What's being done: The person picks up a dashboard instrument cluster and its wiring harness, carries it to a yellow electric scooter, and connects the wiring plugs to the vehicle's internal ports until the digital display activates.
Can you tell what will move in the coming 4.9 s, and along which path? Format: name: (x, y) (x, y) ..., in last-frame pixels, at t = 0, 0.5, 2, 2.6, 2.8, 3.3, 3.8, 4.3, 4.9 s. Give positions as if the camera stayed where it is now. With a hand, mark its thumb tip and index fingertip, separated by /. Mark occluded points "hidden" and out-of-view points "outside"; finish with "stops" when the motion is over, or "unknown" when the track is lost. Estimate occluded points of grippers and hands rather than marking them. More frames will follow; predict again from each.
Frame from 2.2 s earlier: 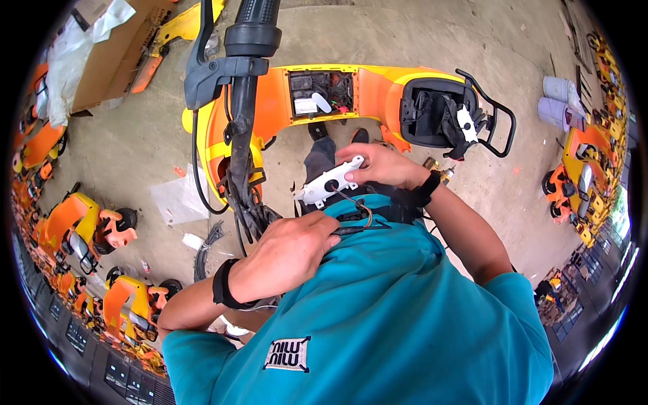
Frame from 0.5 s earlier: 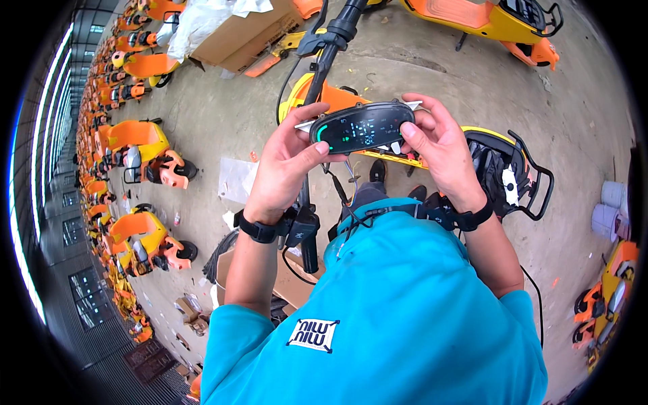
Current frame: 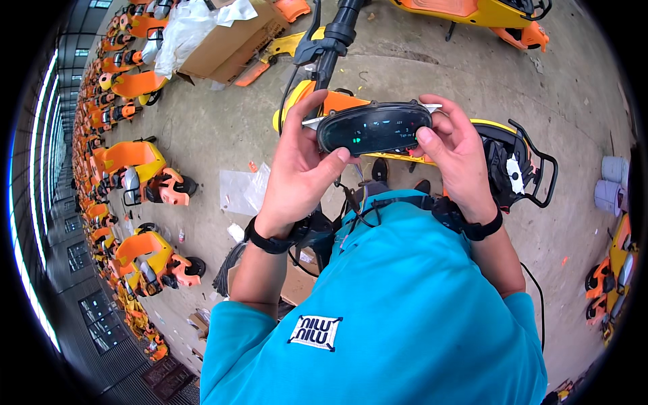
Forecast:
left hand: (351, 150)/(326, 94) (365, 149)/(326, 93) (293, 105)/(342, 112) (300, 104)/(345, 114) (301, 105)/(346, 117) (304, 106)/(342, 109) (308, 106)/(345, 117) stops

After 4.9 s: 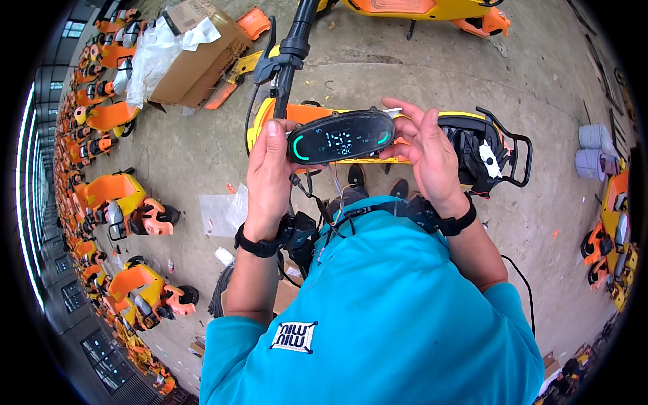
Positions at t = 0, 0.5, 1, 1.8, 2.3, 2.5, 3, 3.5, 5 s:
dashboard display with white back and cable: (340, 138) (343, 139) (348, 142) (355, 140) (398, 137) (382, 154) (362, 172) (353, 156) (374, 147)
left hand: (269, 123)/(302, 126) (279, 124)/(304, 129) (280, 127)/(312, 132) (287, 129)/(318, 125) (313, 211)/(325, 188) (314, 202)/(326, 181) (309, 196)/(308, 194) (314, 185)/(314, 184) (328, 177)/(327, 181)
right hand: (437, 106)/(385, 104) (431, 108)/(385, 106) (393, 128)/(387, 111) (402, 127)/(396, 112) (422, 135)/(419, 135) (400, 150)/(400, 151) (377, 171)/(376, 171) (343, 180)/(336, 170) (345, 183)/(350, 177)

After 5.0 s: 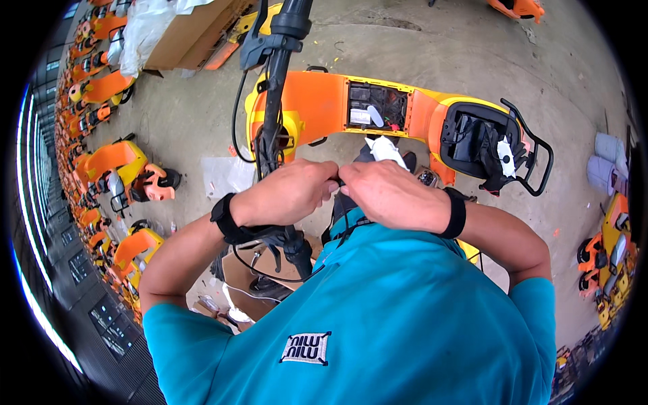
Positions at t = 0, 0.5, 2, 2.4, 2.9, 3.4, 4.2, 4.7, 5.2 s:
dashboard display with white back and cable: (386, 152) (400, 141) (466, 155) (461, 143) (493, 183) (509, 143) (513, 128) (508, 128) (506, 128)
left hand: (329, 184)/(328, 186) (339, 186)/(330, 191) (382, 213)/(419, 172) (473, 239)/(543, 208) (493, 242)/(543, 228) (540, 289)/(539, 292) (504, 223)/(506, 215) (490, 202)/(490, 195) (454, 225)/(455, 205)
right hand: (348, 192)/(355, 185) (349, 198)/(360, 192) (472, 167)/(471, 172) (488, 171)/(480, 175) (545, 165)/(525, 171) (542, 158)/(533, 154) (535, 139)/(532, 134) (516, 148)/(516, 146) (480, 142)/(484, 137)

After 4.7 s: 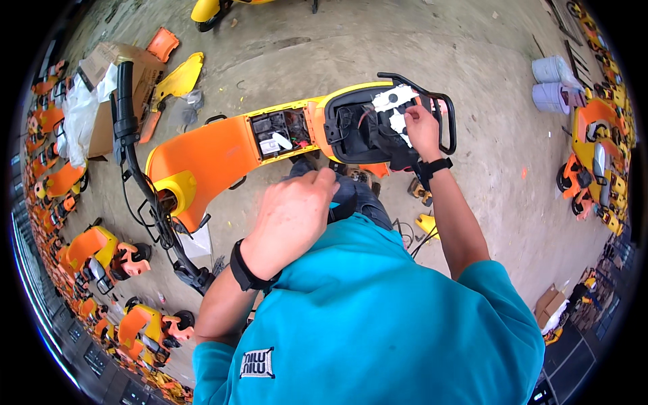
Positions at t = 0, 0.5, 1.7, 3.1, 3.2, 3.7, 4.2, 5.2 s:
dashboard display with white back and cable: (399, 125) (399, 125) (417, 184) (352, 328) (347, 327) (325, 326) (328, 325) (322, 324)
left hand: (330, 193)/(326, 186) (314, 227)/(306, 208) (322, 311)/(321, 298) (322, 317)/(318, 318) (314, 320)/(307, 322) (307, 322)/(305, 327) (292, 329)/(275, 321) (288, 320)/(290, 310)
right hand: (407, 114)/(408, 112) (374, 126)/(376, 119) (442, 195)/(431, 183) (354, 332)/(346, 325) (348, 331)/(342, 324) (329, 328)/(321, 315) (334, 310)/(322, 311) (328, 320)/(316, 315)

